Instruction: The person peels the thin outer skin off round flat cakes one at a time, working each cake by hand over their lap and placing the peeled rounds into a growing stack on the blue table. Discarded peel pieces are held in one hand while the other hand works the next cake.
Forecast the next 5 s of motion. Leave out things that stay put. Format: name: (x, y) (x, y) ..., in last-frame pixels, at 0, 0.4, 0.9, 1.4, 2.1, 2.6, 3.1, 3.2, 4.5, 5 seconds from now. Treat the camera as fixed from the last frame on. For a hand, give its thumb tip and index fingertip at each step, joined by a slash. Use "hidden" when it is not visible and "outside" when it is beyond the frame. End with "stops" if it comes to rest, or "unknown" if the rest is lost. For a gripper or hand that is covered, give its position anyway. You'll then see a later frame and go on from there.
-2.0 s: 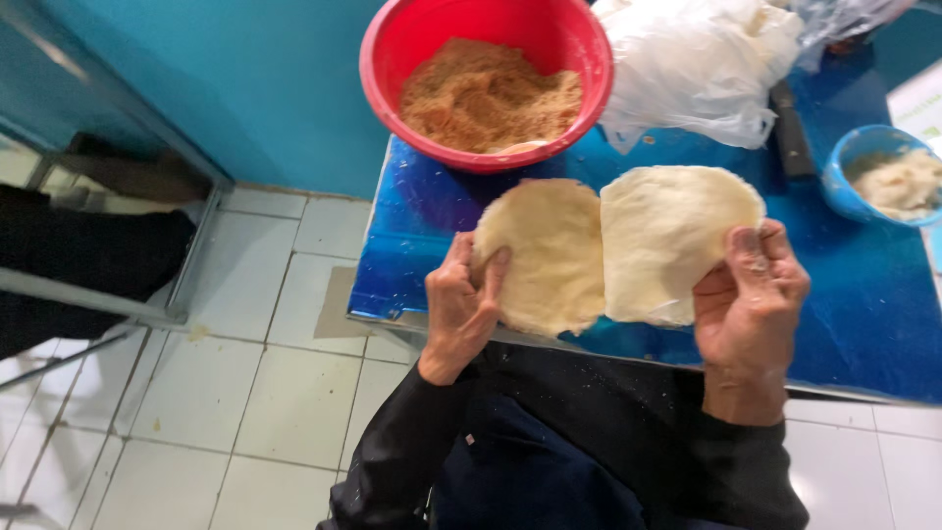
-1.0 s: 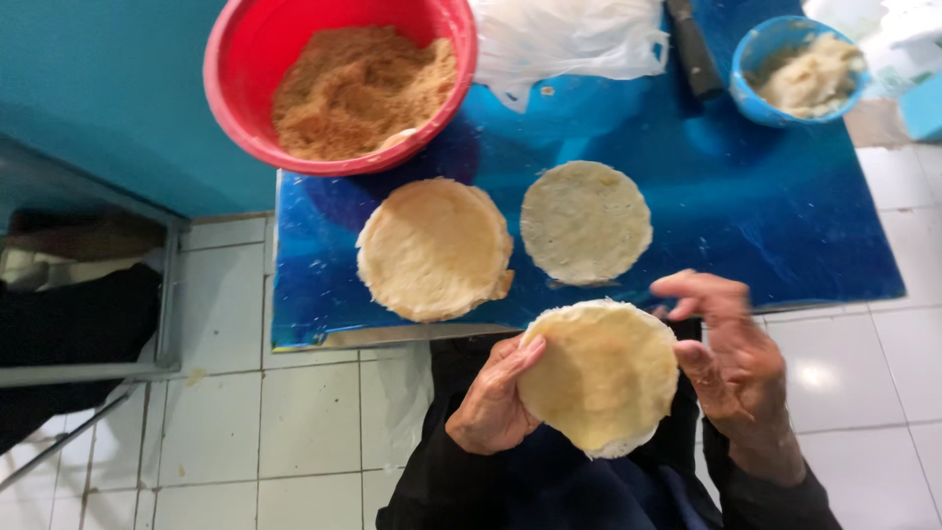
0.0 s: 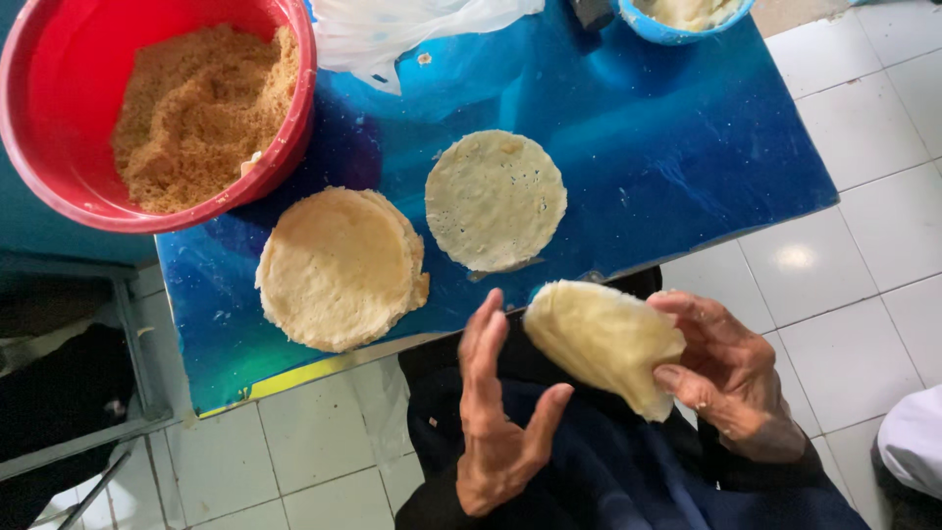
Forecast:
thin round pastry skin: (606, 343) (583, 360) (600, 346) (604, 344) (631, 386) (626, 377) (581, 385) (574, 384) (586, 363) (589, 361)
left hand: (570, 387)/(498, 317) (614, 414)/(574, 362) (603, 369)/(600, 340) (598, 371)/(607, 339) (623, 380)/(607, 344) (626, 366)/(603, 332) (569, 363)/(566, 351) (548, 361)/(550, 345) (584, 370)/(586, 362) (593, 376)/(580, 360)
right hand: (660, 372)/(654, 298) (599, 408)/(601, 346) (608, 385)/(618, 345) (622, 372)/(634, 336) (655, 370)/(656, 340) (651, 366)/(651, 335) (639, 393)/(622, 341) (631, 379)/(614, 362) (591, 379)/(600, 349) (601, 365)/(602, 348)

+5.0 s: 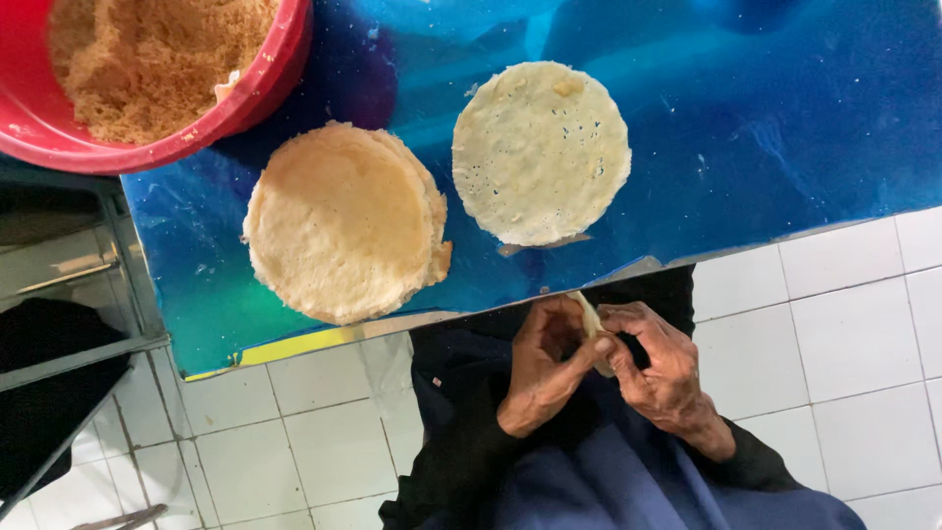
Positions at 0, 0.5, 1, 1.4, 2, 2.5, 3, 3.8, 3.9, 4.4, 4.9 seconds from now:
thin round pastry skin: (595, 330) (591, 339) (609, 326) (609, 336) (626, 350) (630, 376) (632, 364) (657, 352) (662, 350) (817, 331) (523, 151)
thin round pastry skin with a dark spot: hidden hidden hidden (576, 328) (570, 354) (586, 363) (564, 357) (532, 352) (524, 358) (364, 252) (361, 222)
left hand: (597, 345)/(585, 326) (594, 332)/(581, 315) (589, 331)/(584, 323) (587, 324)/(581, 305) (546, 330)/(542, 324) (602, 375)/(593, 358) (568, 346)/(570, 336) (492, 342)/(487, 335) (471, 353)/(467, 345) (302, 230)/(301, 205) (326, 172)/(316, 156)
right hand: (608, 336)/(611, 318) (616, 341)/(614, 329) (616, 323)/(614, 301) (627, 328)/(623, 312) (648, 334)/(640, 323) (631, 366)/(623, 345) (656, 342)/(627, 322) (699, 333)/(678, 332) (716, 326)/(693, 323) (894, 290)/(861, 261) (595, 79)/(572, 62)

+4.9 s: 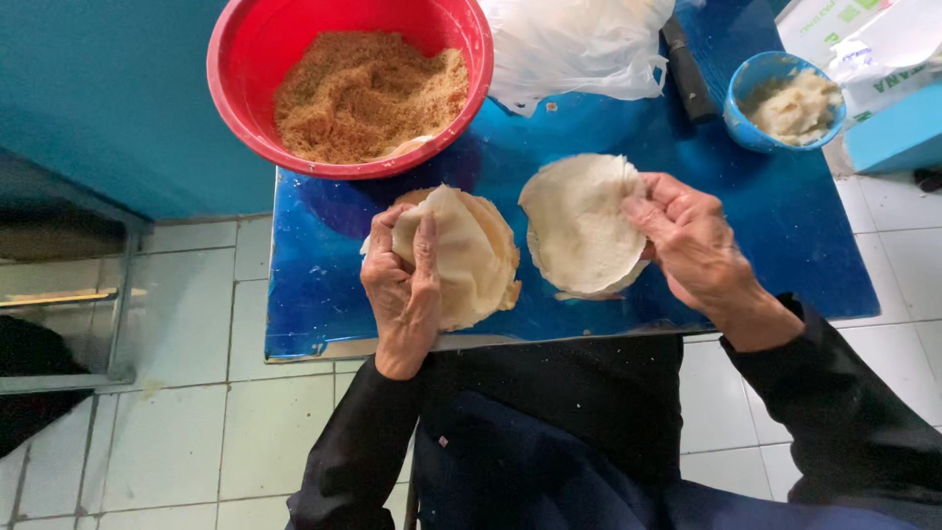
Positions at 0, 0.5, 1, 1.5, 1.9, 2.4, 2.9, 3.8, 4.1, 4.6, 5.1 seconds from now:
thin round pastry skin with a dark spot: (453, 255) (455, 255) (451, 254) (522, 291) (609, 313) (582, 244) stops
thin round yellowish pastry skin: (410, 269) (410, 269) (410, 269) (410, 269) (410, 269) (410, 269) (410, 269) (447, 246) (448, 237) (447, 242) (453, 246)
left hand: (431, 218)/(422, 209) (446, 228)/(429, 214) (446, 234)/(419, 216) (515, 267)/(510, 245) (580, 309)/(586, 285) (555, 222)/(560, 184) (542, 230)/(570, 168) (425, 287)/(391, 243) (419, 274)/(406, 244) (431, 266)/(410, 249) (436, 279)/(412, 252)
right hand: (624, 198)/(607, 187) (634, 242)/(642, 201) (645, 240)/(664, 202) (596, 312)/(613, 229) (653, 302)/(643, 288) (606, 202)/(609, 197) (619, 201)/(625, 177) (464, 333)/(448, 289) (444, 280)/(446, 252) (451, 267)/(441, 253) (461, 274)/(451, 251)

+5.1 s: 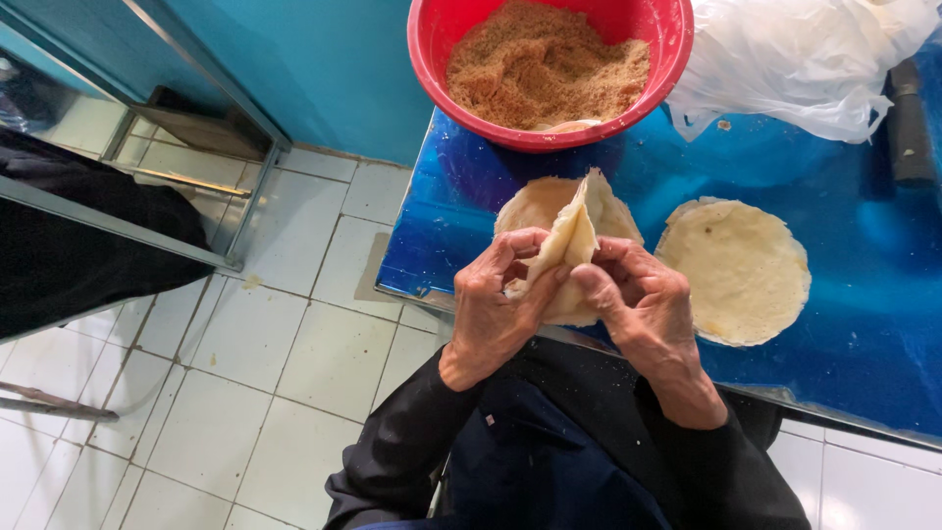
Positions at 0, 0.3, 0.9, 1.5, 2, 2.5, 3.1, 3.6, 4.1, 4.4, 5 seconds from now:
thin round yellowish pastry skin: (581, 243) (592, 254) (708, 239) outside (771, 501) (728, 449) (711, 526) (749, 519) (739, 513) (740, 505) (742, 491)
round pastry skin with ragged edge: (548, 253) (531, 248) (574, 252) (574, 260) stops
left hand: (563, 269)/(549, 236) (534, 252)/(509, 205) (548, 258)/(550, 212) (690, 525)/(709, 455) (694, 484)/(698, 479) (680, 482)/(694, 465) (652, 486)/(679, 490) (686, 493)/(686, 450) (714, 514)/(710, 491) (711, 513)/(707, 490) outside/(719, 504)
right hand: (588, 271)/(582, 246) (610, 250)/(603, 240) (764, 269)/(771, 243) outside outside/(804, 519) (711, 505)/(716, 492) (737, 511)/(711, 488) outside/(726, 524) (739, 521)/(713, 508) outside/(722, 503) (725, 522)/(728, 508)

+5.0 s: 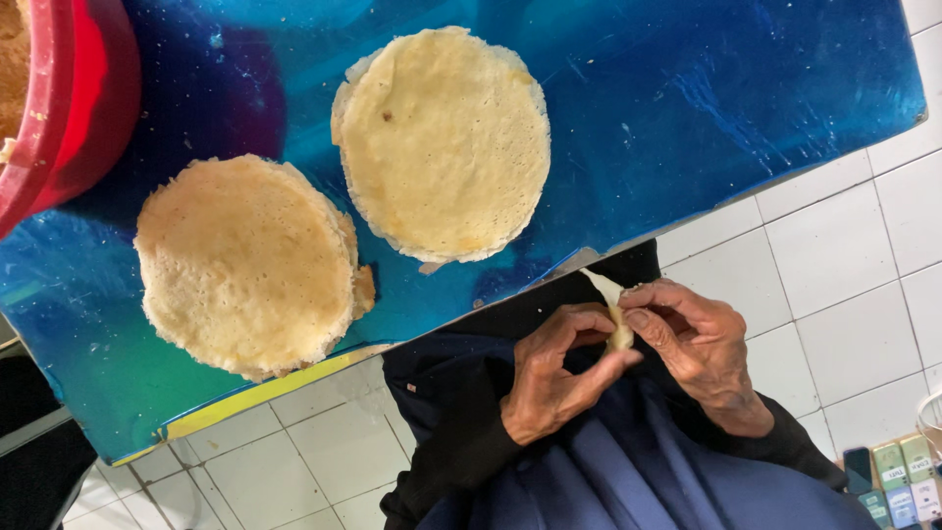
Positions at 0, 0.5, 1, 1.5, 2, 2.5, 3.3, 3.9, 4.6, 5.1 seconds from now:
thin round yellowish pastry skin: (615, 312) (600, 297) (590, 303) (584, 319) (566, 330) (574, 391) (639, 375) (747, 369) (431, 129) (302, 208)
thin round pastry skin with small holes: hidden hidden hidden hidden hidden (554, 354) (497, 320) (382, 377) (410, 352) (435, 346)
left hand: (627, 350)/(609, 325) (605, 331)/(608, 325) (595, 324)/(594, 318) (583, 316)/(572, 294) (582, 334)/(571, 327) (571, 348)/(544, 307) (423, 341)/(438, 324) (322, 391)/(339, 359) (361, 356)/(384, 335) (394, 342)/(410, 327)
right hand: (633, 316)/(631, 300) (613, 347)/(623, 307) (615, 324)/(611, 305) (622, 319)/(611, 306) (595, 355)/(590, 303) (614, 315)/(590, 306) (686, 277)/(652, 226) (781, 234)/(758, 219) (532, 25)/outside (372, 31)/outside

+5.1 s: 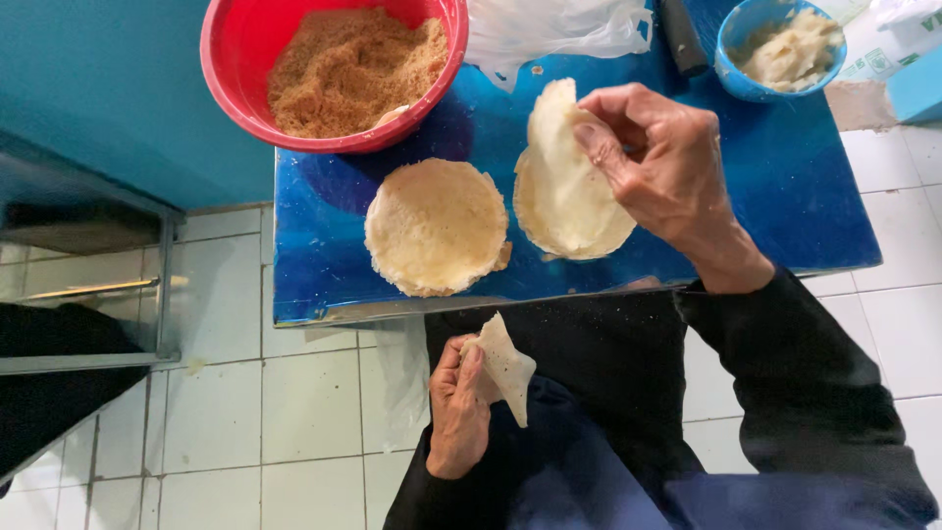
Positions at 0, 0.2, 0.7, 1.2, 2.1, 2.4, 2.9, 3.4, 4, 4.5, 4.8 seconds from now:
thin round yellowish pastry skin: (568, 169) (554, 159) (570, 194) (571, 196) (588, 159) (588, 159) (588, 159) (588, 159) (588, 159) hidden hidden
thin round pastry skin with small holes: (503, 365) (501, 366) (506, 367) (517, 366) (590, 267) (586, 189) (630, 238) (597, 107) (583, 162) (575, 194) (580, 190)
left hand: (474, 350)/(487, 345) (471, 350)/(486, 344) (484, 351)/(498, 342) (500, 352)/(511, 341) (549, 262)/(545, 251) (558, 165)/(549, 150) (572, 212)/(575, 181) (551, 137)/(556, 82) (543, 199)/(559, 183) (533, 242)/(550, 224) (413, 225)/(379, 194)
right hand: (579, 132)/(582, 116) (588, 116)/(587, 106) (627, 153)/(635, 148) (619, 162)/(632, 166) (639, 255)/(624, 245) (627, 156)/(630, 155) (697, 207)/(678, 216) (664, 119)/(678, 107) (599, 212)/(603, 198) (593, 269)/(590, 236) (597, 239)/(599, 211)

